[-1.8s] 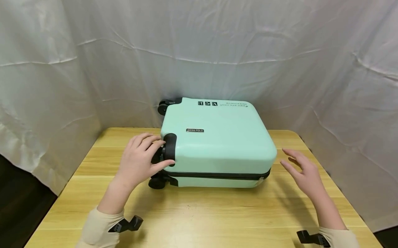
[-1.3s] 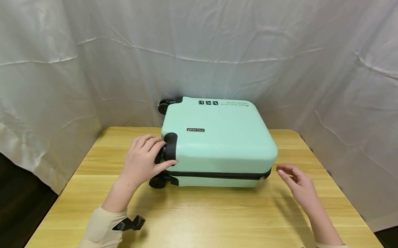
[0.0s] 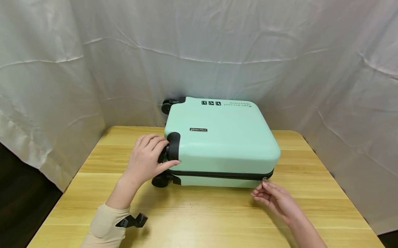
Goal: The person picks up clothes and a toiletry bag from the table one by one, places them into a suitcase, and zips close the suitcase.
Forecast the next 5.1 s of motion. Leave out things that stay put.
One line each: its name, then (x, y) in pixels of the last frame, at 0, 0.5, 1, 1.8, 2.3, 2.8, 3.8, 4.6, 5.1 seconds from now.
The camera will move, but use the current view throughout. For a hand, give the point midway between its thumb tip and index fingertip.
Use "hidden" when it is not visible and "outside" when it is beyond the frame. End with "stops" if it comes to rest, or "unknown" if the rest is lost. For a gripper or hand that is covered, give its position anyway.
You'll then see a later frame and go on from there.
metal suitcase zipper pull: (265, 180) (265, 181) (264, 181) (263, 182) (245, 182) (238, 183) (228, 182) (213, 182) (211, 181)
right hand: (262, 187) (266, 187) (266, 187) (264, 188) (248, 190) (241, 190) (231, 188) (216, 187) (214, 187)

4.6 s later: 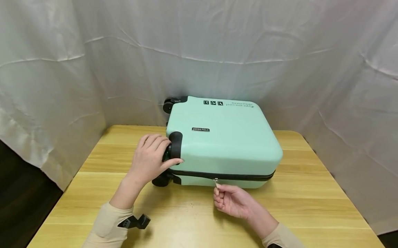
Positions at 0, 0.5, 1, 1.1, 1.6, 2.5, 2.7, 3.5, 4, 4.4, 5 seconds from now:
metal suitcase zipper pull: (216, 182) (214, 181) (213, 181) (212, 180) (204, 180) stops
left hand: (177, 152) (177, 152) (177, 152) (177, 152) (178, 153) (174, 150) (180, 156) (208, 192) (206, 197) (200, 189) (204, 186)
right hand: (219, 188) (217, 187) (215, 186) (214, 185) (206, 186) (213, 189) (218, 187) (257, 167) (275, 155) (270, 152) (259, 156)

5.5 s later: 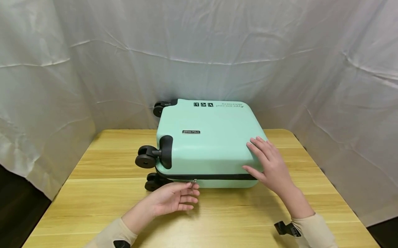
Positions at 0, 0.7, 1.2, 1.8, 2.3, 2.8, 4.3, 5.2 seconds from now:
metal suitcase zipper pull: (193, 184) (193, 182) (183, 181) (175, 181) (164, 180) (159, 179) stops
left hand: (196, 187) (193, 186) (183, 185) (175, 185) (162, 184) (157, 181) stops
right hand: (247, 156) (236, 153) (237, 153) (237, 154) (237, 154) (237, 154) (186, 157) (165, 158)

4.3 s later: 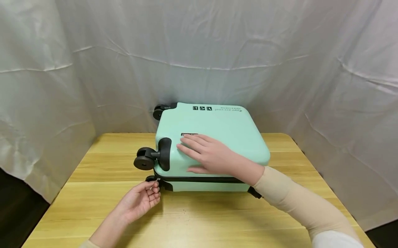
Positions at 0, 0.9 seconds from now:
right hand: (184, 159) (163, 159)

